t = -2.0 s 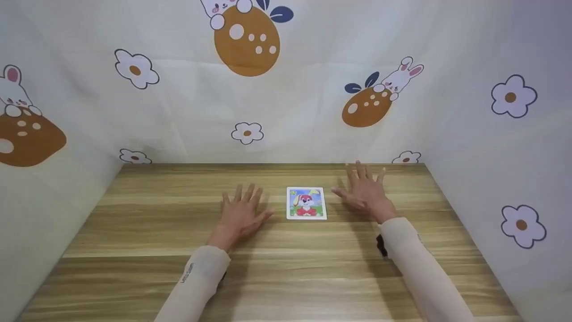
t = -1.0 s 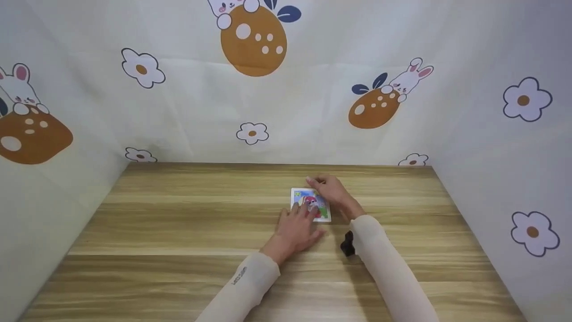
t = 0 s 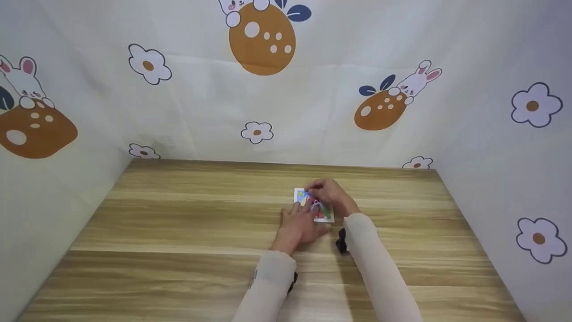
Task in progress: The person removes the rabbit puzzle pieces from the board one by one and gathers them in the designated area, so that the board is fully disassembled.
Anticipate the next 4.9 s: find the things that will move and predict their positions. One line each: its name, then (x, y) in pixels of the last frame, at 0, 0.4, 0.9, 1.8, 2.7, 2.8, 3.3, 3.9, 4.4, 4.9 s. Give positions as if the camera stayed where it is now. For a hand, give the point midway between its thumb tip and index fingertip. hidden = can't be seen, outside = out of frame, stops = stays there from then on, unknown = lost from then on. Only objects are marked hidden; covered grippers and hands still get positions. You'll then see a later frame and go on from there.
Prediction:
green and blue corner puzzle piece: (301, 194) (301, 194) (301, 194) (301, 193) (306, 185) (312, 184) (344, 195) (341, 199) stops
right hand: (305, 194) (302, 194) (301, 193) (303, 192) (306, 184) (313, 182) (343, 193) stops

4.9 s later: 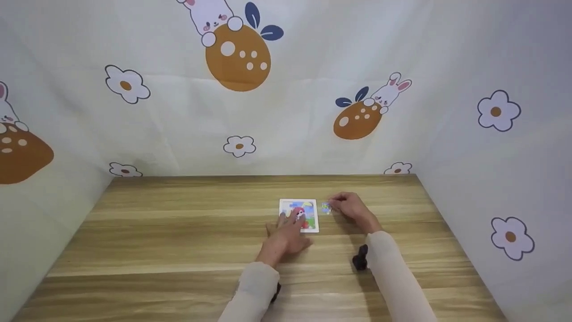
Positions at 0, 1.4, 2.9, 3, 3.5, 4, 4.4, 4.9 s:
blue and red edge puzzle piece: (298, 205) (296, 205) (295, 204) (296, 204) (308, 195) (334, 201) (338, 206) (339, 208)
right hand: (327, 204) (296, 203) (294, 208) (294, 207) (308, 195) (333, 200) (336, 204) (332, 203)

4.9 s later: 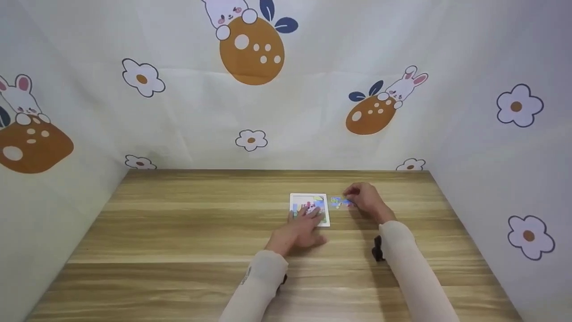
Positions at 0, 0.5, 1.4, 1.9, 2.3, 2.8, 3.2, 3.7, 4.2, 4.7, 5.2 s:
yellow and blue corner puzzle piece: (319, 199) (319, 199) (321, 201) (320, 201) (319, 199) (332, 193) (349, 193) (366, 198) (366, 202) stops
right hand: (343, 198) (325, 198) (316, 206) (316, 206) (318, 201) (332, 192) (349, 191) (366, 196) (366, 201) (364, 201) (360, 198)

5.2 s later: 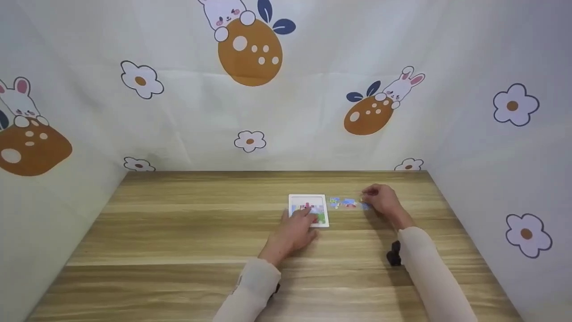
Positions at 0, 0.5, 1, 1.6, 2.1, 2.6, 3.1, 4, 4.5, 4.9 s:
blue puzzle piece with yellow ear: (295, 208) (295, 208) (295, 208) (295, 208) (295, 209) (295, 209) (297, 204) (334, 207) (337, 213) (337, 213)
right hand: (359, 198) (329, 193) (306, 201) (301, 207) (302, 209) (299, 209) (299, 203) (336, 206) (337, 214) (337, 215)

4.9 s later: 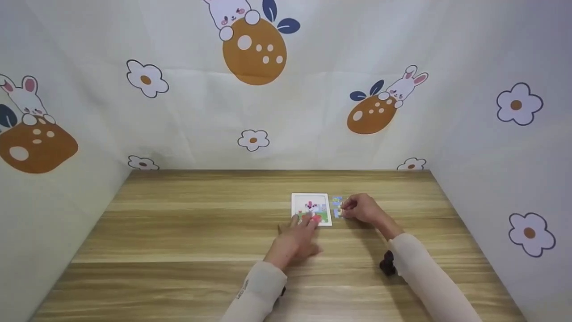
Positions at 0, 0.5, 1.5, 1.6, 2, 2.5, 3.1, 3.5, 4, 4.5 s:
rabbit face puzzle piece: (310, 207) (310, 207) (313, 207) (313, 207) (314, 207) (314, 207) (313, 207) (312, 203) (335, 190) (350, 202)
right hand: (339, 214) (333, 203) (310, 205) (310, 205) (315, 205) (315, 204) (312, 203) (311, 199) (333, 187) (349, 197)

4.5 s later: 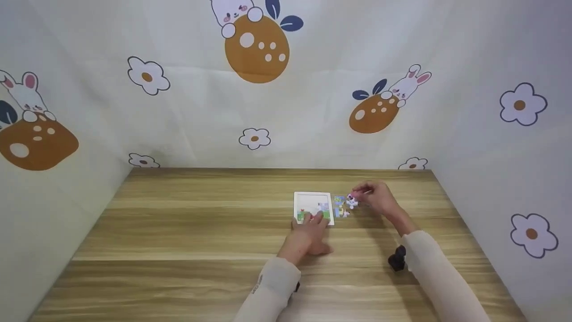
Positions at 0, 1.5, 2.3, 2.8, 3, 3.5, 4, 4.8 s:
rabbit face puzzle piece: (351, 201) (354, 214) hidden hidden hidden hidden (356, 214) (356, 214)
pale blue and white puzzle piece: (324, 207) (324, 207) (323, 206) (323, 208) (324, 208) (323, 206) (332, 201) (362, 206)
right hand: (350, 196) (346, 205) (324, 206) (324, 209) (324, 209) (324, 207) (334, 200) (362, 203)

